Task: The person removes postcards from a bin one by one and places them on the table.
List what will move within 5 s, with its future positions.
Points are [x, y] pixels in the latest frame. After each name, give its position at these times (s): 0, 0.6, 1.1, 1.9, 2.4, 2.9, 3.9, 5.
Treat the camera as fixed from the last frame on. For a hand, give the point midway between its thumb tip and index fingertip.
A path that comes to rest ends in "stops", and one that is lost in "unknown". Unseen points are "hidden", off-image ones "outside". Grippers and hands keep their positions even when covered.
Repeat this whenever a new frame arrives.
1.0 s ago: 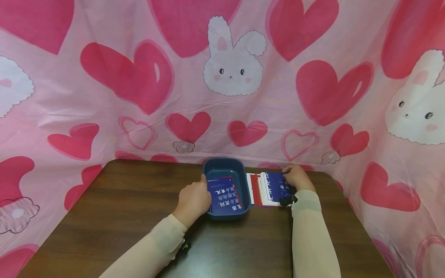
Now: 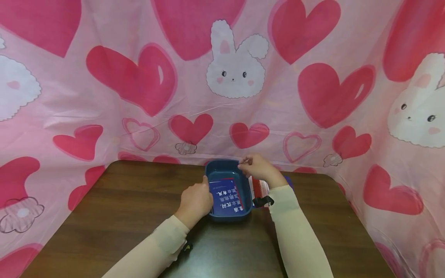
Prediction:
blue postcard with four lines of text: [227, 198] [227, 198] [227, 198] [232, 183] [248, 175] [269, 172] [290, 184] [285, 188]
right hand: [239, 167] [225, 183] [224, 185] [231, 166] [248, 158] [268, 154] [294, 171] [290, 180]

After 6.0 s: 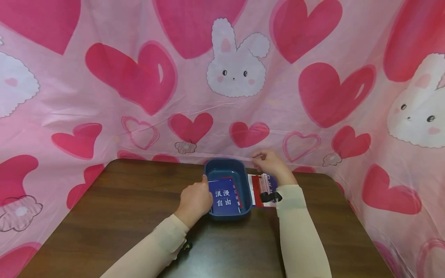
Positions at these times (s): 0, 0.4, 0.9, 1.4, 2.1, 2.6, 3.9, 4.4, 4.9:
blue postcard reading 浪漫自由: [224, 198] [224, 198] [223, 198] [224, 197] [235, 179] [255, 170] [289, 181] [287, 184] [284, 187]
right hand: [253, 160] [227, 170] [222, 180] [224, 181] [235, 161] [255, 153] [297, 168] unknown

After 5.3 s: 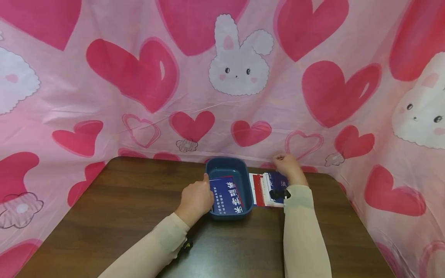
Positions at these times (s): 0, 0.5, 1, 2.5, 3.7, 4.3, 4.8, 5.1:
blue postcard reading 保持温柔: [227, 196] [227, 196] [227, 196] [227, 191] [269, 161] [295, 175] [291, 184] [289, 188]
right hand: [274, 162] [249, 154] [234, 156] [224, 178] [273, 143] [299, 162] unknown

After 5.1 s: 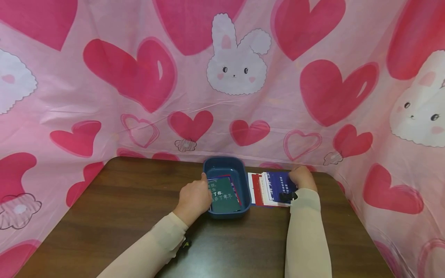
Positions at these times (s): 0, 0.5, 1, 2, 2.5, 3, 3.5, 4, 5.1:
dark green postcard: [224, 195] [224, 195] [224, 195] [224, 195] [224, 195] [224, 195] [226, 190] [237, 176] [289, 178]
right hand: [294, 177] [291, 179] [279, 167] [238, 153] [221, 173] [221, 185] [225, 175] [238, 159] [295, 165]

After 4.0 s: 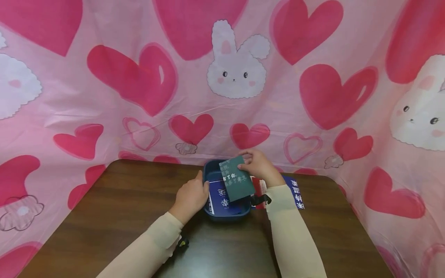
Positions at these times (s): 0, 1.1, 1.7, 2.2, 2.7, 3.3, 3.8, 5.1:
dark green postcard: [237, 179] [289, 181] [292, 187] [289, 189] stops
right hand: [238, 161] [296, 168] [299, 178] [295, 184] [294, 176] [259, 162] [227, 171] [225, 182]

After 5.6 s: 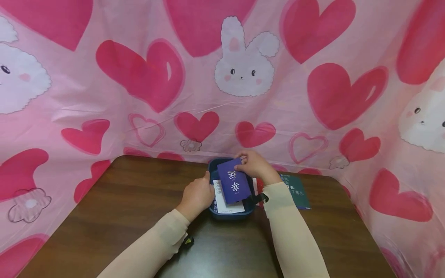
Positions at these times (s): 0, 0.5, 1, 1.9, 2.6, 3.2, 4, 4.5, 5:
blue postcard reading 幸运: [234, 181] [252, 171] [272, 169] [304, 181] [299, 188] [297, 190] [293, 190] stops
right hand: [235, 165] [257, 155] [276, 153] [309, 169] [302, 178] [299, 180] [267, 163] [241, 158] [226, 173]

